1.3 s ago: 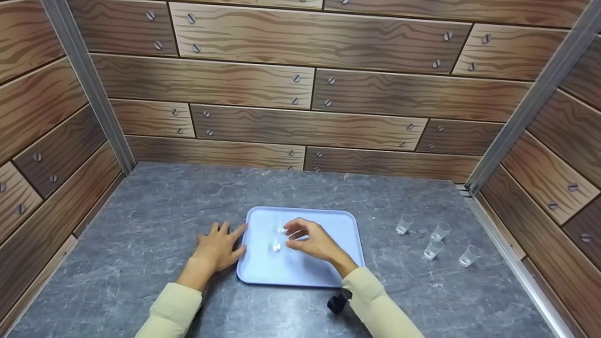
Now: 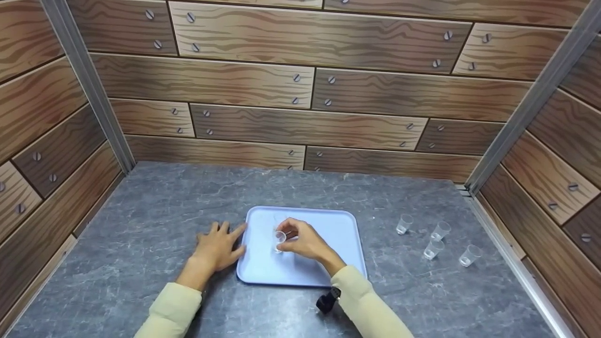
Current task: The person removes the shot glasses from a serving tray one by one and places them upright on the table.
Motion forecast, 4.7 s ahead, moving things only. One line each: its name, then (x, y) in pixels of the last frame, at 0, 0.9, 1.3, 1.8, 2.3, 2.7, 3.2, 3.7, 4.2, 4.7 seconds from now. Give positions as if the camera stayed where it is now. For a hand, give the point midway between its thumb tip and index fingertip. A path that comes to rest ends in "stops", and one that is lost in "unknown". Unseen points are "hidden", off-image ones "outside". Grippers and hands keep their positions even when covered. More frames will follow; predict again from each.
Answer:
clear shot glass: (279, 242) (310, 238) (336, 231) (370, 233) (382, 234) stops
right hand: (287, 243) (316, 238) (342, 231) (376, 230) (388, 232) (389, 232) (383, 224) (349, 217) (312, 220) (293, 220)

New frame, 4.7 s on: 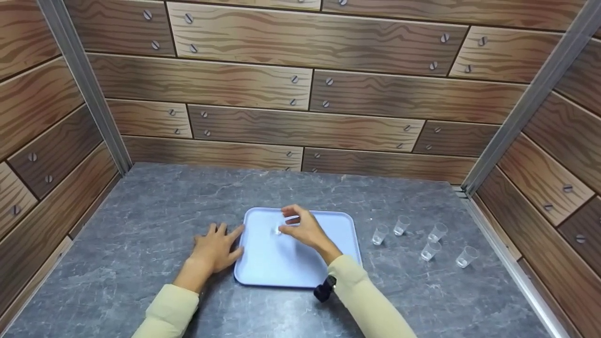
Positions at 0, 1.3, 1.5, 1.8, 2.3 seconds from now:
clear shot glass: (277, 226) (302, 221) (315, 221) (338, 227) (375, 241)
right hand: (291, 222) (309, 222) (321, 223) (344, 228) (380, 239)

